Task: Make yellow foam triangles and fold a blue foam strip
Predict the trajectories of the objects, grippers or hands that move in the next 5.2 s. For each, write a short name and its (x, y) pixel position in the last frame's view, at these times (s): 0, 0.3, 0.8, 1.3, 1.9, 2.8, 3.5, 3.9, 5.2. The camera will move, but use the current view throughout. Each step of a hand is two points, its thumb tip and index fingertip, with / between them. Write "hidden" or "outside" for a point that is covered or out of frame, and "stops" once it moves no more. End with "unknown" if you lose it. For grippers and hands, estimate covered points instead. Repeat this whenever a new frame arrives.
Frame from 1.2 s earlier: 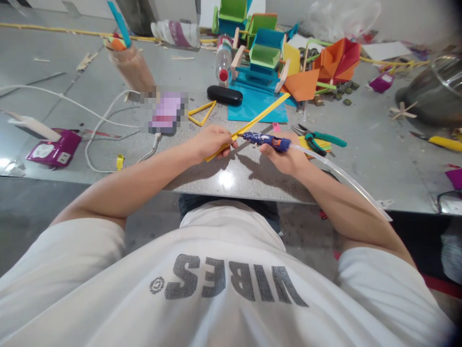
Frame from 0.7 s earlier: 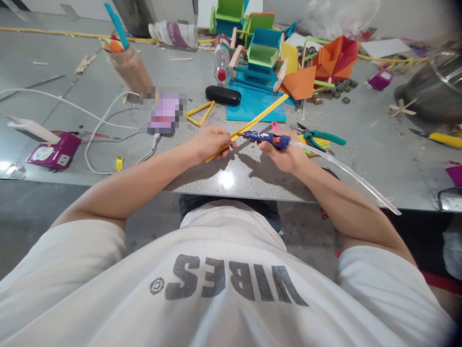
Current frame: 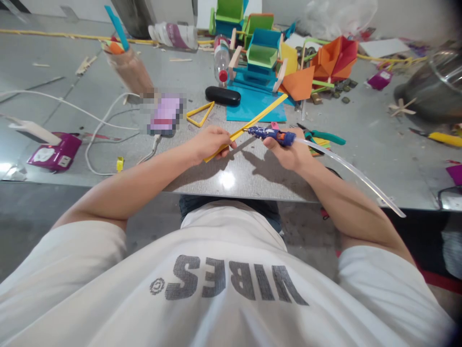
long yellow strip: (250, 124) (249, 125) (247, 124) (247, 125) (248, 125) (250, 122) (257, 143) (244, 159) (267, 135)
blue hot glue gun: (273, 135) (277, 133) (277, 130) (278, 130) (278, 131) (285, 122) (331, 100) (309, 103) (359, 89)
left hand: (230, 143)/(235, 148) (231, 144)/(235, 148) (230, 143)/(234, 148) (230, 143)/(234, 148) (230, 143)/(235, 148) (234, 140)/(237, 150) (244, 152)/(239, 166) (250, 154)/(247, 167) (243, 158)/(245, 158)
right hand: (260, 139)/(275, 151) (265, 135)/(283, 147) (267, 135)/(276, 143) (267, 134)/(282, 144) (266, 136)/(284, 145) (282, 126)/(275, 134) (300, 99)/(306, 107) (278, 111)/(287, 114) (319, 97)/(331, 96)

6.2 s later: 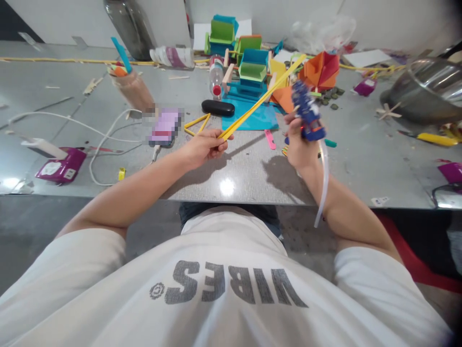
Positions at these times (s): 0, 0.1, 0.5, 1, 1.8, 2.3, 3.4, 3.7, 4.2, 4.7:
long yellow strip: (258, 103) (261, 103) (257, 106) (264, 118) (269, 114) (267, 115) (265, 112) stops
blue hot glue gun: (308, 112) (291, 121) (260, 142) (258, 145) (259, 147) (262, 146) (268, 139) (269, 138) (273, 134) (277, 130)
left hand: (227, 142)/(231, 140) (228, 143)/(232, 141) (229, 142)/(232, 144) (229, 142)/(232, 149) (230, 143)/(233, 150) (230, 142)/(233, 150) (229, 139)/(232, 146) stops
right hand: (296, 117)/(285, 121) (280, 127)/(274, 130) (254, 152)/(251, 150) (255, 152)/(255, 157) (257, 154)/(265, 162) (259, 152)/(269, 160) (267, 142)/(261, 152) (266, 144)/(268, 153) unknown

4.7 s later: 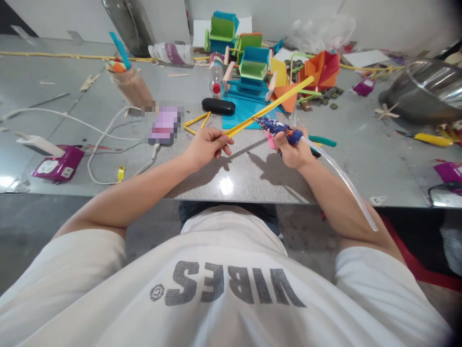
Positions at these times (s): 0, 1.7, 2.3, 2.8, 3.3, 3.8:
long yellow strip: (266, 110) (268, 97) (269, 95) (284, 94) (256, 120) (275, 107)
blue hot glue gun: (279, 129) (404, 71) (355, 127) stops
left hand: (231, 137)/(232, 144) (228, 134)/(230, 141) (229, 134)/(232, 142) (233, 145)/(235, 148) (240, 147)/(242, 153) (241, 152)/(240, 153)
right hand: (275, 133)/(281, 148) (363, 76)/(363, 97) (359, 114)/(361, 110) (255, 95)/(271, 105) (225, 138)/(242, 142) (247, 115)/(260, 124)

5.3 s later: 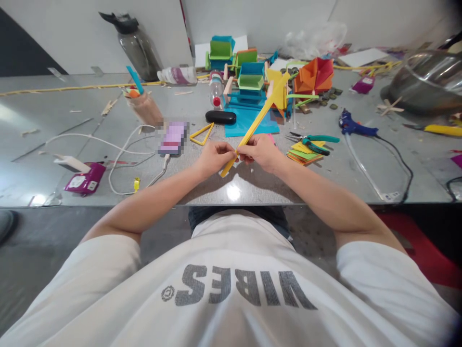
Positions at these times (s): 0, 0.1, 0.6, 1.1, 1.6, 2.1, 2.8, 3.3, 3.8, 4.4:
long yellow strip: (254, 127) (254, 127) (251, 128) (245, 138) (239, 150) (231, 161) (218, 180) (218, 178) (241, 153) (254, 130)
left hand: (237, 155)/(235, 158) (236, 155)/(233, 158) (237, 155)/(235, 157) (236, 156)/(232, 159) (239, 155)/(236, 159) (242, 156)/(237, 162) (244, 155)/(237, 165) (246, 153)/(237, 167) (246, 161)/(237, 175) (244, 150)/(238, 167)
right hand: (236, 152)/(238, 154) (236, 151)/(238, 152) (234, 149)/(239, 150) (236, 146)/(239, 148) (234, 147)/(241, 150) (232, 143)/(241, 149) (231, 133)/(243, 148) (235, 129)/(247, 146) (270, 98)/(274, 120) (242, 125)/(254, 132)

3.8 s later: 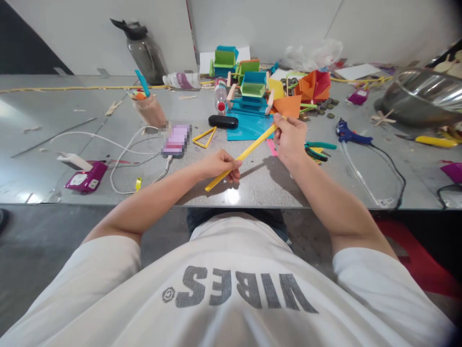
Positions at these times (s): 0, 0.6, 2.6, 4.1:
long yellow strip: (243, 156) (256, 134) (207, 124) (196, 125)
blue hot glue gun: (350, 134) (350, 134) hidden (277, 176)
left hand: (247, 164)/(238, 177) (246, 153)/(240, 170) (237, 144)/(227, 141) (236, 146)/(225, 141)
right hand: (272, 105)/(275, 126) (245, 129)/(256, 137) unknown

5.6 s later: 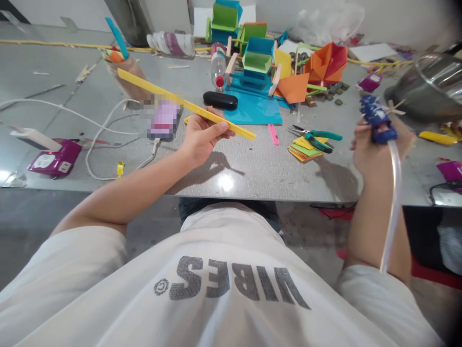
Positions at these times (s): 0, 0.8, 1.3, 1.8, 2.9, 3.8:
long yellow strip: (189, 105) (198, 111) (173, 118) (177, 125) (186, 109) (222, 116)
left hand: (232, 122)/(218, 120) (225, 116)/(217, 120) (227, 120)/(209, 124) (233, 130)/(214, 131) (226, 115)/(214, 121) (234, 114)/(228, 123)

